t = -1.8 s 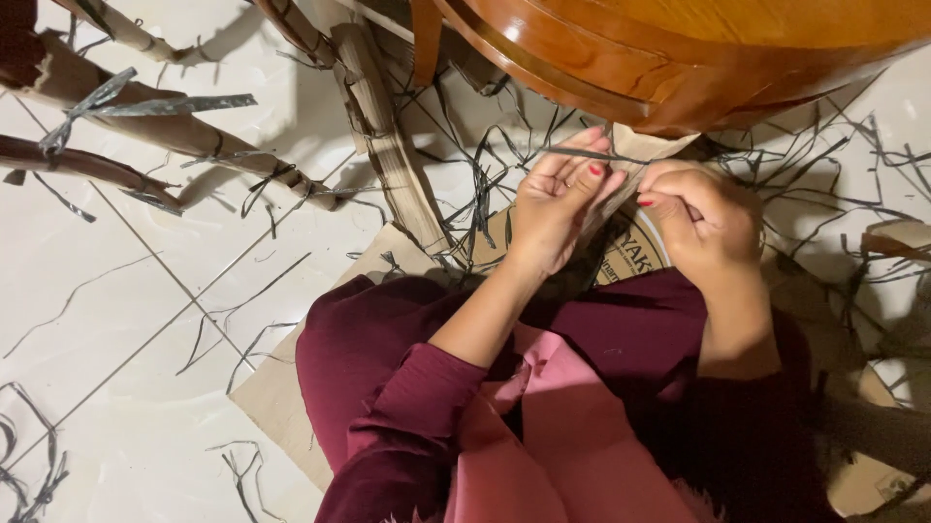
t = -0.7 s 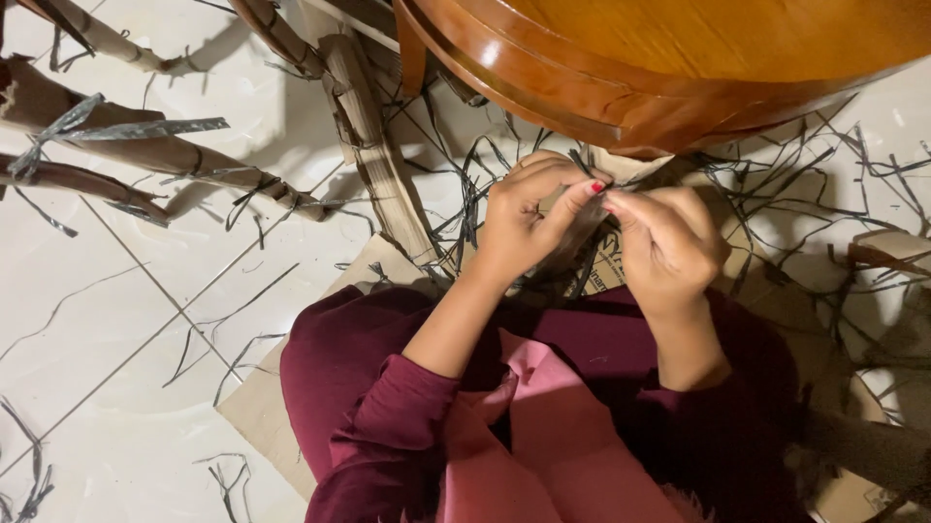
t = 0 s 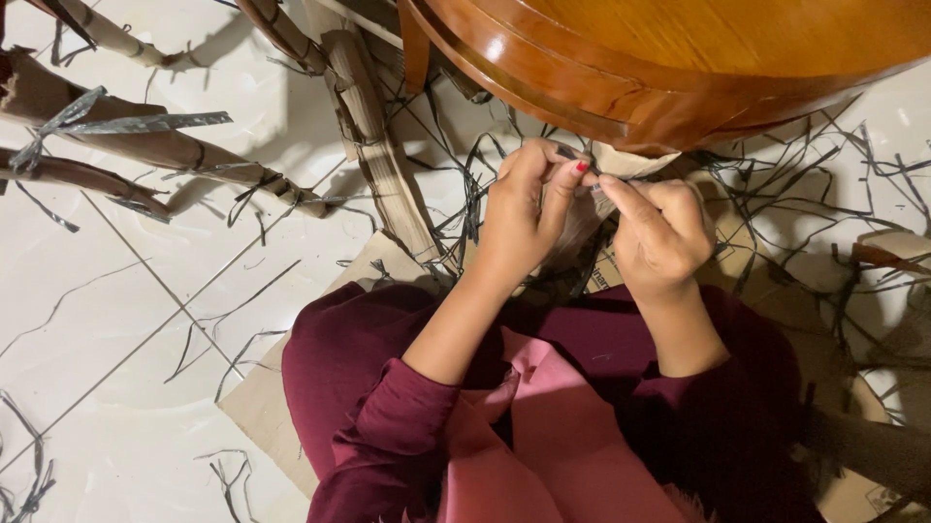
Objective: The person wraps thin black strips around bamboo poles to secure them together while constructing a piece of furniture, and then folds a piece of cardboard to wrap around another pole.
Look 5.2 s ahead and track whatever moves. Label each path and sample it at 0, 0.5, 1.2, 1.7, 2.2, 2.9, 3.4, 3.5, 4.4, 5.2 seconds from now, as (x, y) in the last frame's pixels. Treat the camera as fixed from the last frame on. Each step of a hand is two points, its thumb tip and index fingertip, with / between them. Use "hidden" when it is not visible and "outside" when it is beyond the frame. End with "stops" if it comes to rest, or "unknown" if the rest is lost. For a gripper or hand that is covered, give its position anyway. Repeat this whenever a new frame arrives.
black plastic strip: (592, 169) (597, 175) (596, 179) (599, 178) (596, 179) (605, 179) (625, 174) stops
black plastic strip: hidden hidden hidden hidden hidden hidden hidden hidden (502, 269) (573, 256)
left hand: (584, 163)/(573, 170) (593, 191)/(565, 174) (589, 184)/(558, 195) (598, 194)/(553, 135) (591, 194)/(533, 166) (586, 163)/(546, 171) (497, 336)/(494, 316) (517, 366)/(512, 343) (475, 277)/(490, 252) (550, 237)/(572, 246)
right hand: (631, 179)/(599, 177) (629, 175)/(602, 176) (613, 178)/(601, 186) (613, 181)/(606, 188) (605, 184)/(604, 187) (637, 200)/(638, 222) (566, 317)/(562, 304) (545, 306)/(545, 301) (513, 277)/(522, 276) (605, 264)/(601, 261)

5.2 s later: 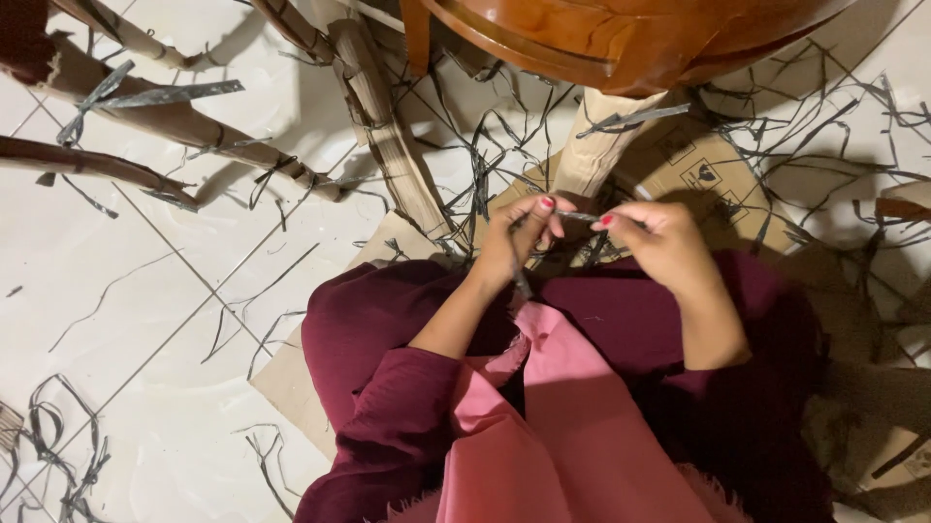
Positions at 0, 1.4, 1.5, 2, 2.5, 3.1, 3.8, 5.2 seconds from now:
black plastic strip: (573, 216) (648, 187) (653, 172) (719, 138) (649, 127) (668, 130) (617, 150) (572, 210)
left hand: (549, 198)/(571, 207) (559, 210)/(559, 239) (555, 206)/(556, 231) (533, 185)/(537, 183) (537, 138)/(515, 89) (554, 136)/(545, 91) (486, 190)/(498, 191) (576, 201)/(576, 196)
right hand: (606, 223)/(602, 221) (718, 203)/(714, 197) (731, 191)/(727, 180) (726, 155)/(722, 142) (638, 135)/(631, 145) (655, 127)/(654, 133) (631, 163)/(624, 164) (584, 210)/(574, 210)

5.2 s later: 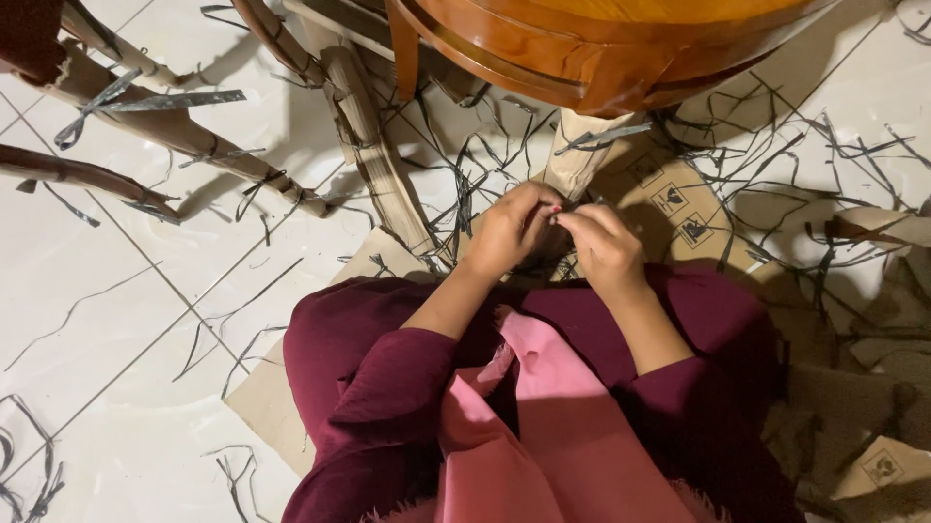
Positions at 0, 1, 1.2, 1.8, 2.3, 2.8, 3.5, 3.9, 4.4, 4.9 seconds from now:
black plastic strip: (556, 216) (545, 207) (545, 198) (548, 213) (550, 213) (553, 210) (559, 188) (572, 190) (571, 192) (575, 204)
left hand: (560, 209)/(559, 204) (538, 197)/(533, 198) (539, 189)/(529, 189) (544, 211)/(544, 208) (546, 211)/(549, 208) (525, 197)/(538, 200) (515, 182)/(520, 183) (550, 195)/(540, 189) (548, 189)/(546, 185) (574, 198)/(568, 189)
right hand: (567, 217)/(558, 217) (564, 205)/(554, 203) (563, 198)/(553, 199) (552, 210)/(550, 209) (553, 212)/(551, 209) (565, 206)/(567, 207) (596, 183)/(598, 188) (597, 191)/(599, 194) (596, 193)/(598, 195) (584, 219)/(582, 216)

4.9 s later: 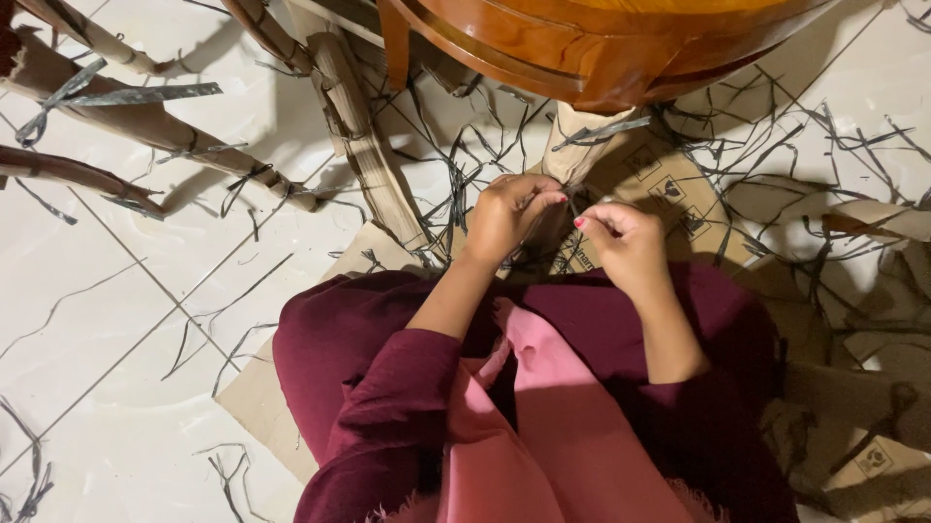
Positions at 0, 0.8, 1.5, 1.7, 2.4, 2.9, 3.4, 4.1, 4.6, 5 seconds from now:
black plastic strip: (572, 205) (564, 194) (551, 190) (553, 191) (561, 191) (552, 187) (555, 196) (551, 199) (558, 197) (560, 196)
left hand: (571, 199)/(564, 189) (558, 199)/(558, 191) (540, 191)/(540, 182) (550, 209)/(532, 180) (555, 204)/(557, 192) (551, 200)/(538, 201) (550, 201)/(527, 189) (543, 208)/(514, 187) (534, 199)/(510, 191) (540, 223)/(526, 215)
right hand: (580, 220)/(579, 217) (566, 201)/(561, 202) (572, 199)/(552, 199) (573, 198)/(555, 197) (571, 195)/(560, 196) (572, 200)/(554, 194) (564, 198)/(558, 197) (554, 204)/(553, 199) (578, 194)/(580, 194) (587, 211)/(591, 202)

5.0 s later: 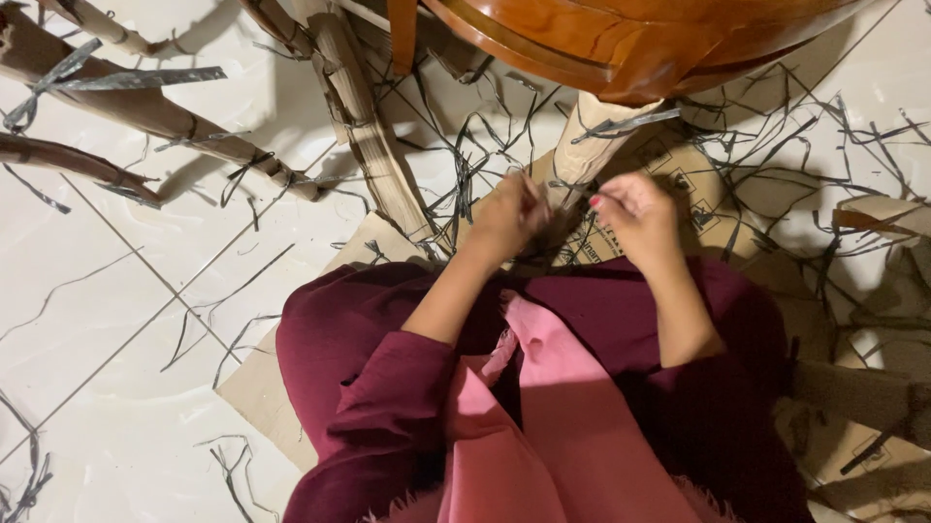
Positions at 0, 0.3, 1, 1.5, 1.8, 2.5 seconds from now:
black plastic strip: hidden hidden hidden (473, 219) (515, 234) (567, 247)
left hand: (550, 214)/(535, 205) (526, 324)/(518, 308) (519, 294)/(509, 287) (504, 279)/(511, 266) (508, 237)/(509, 200) (558, 229)/(544, 238)
right hand: (599, 203)/(604, 193) (547, 271)/(542, 264) (462, 237)/(454, 229) (473, 234)/(476, 229) (518, 238)/(515, 231) (576, 260)/(577, 231)

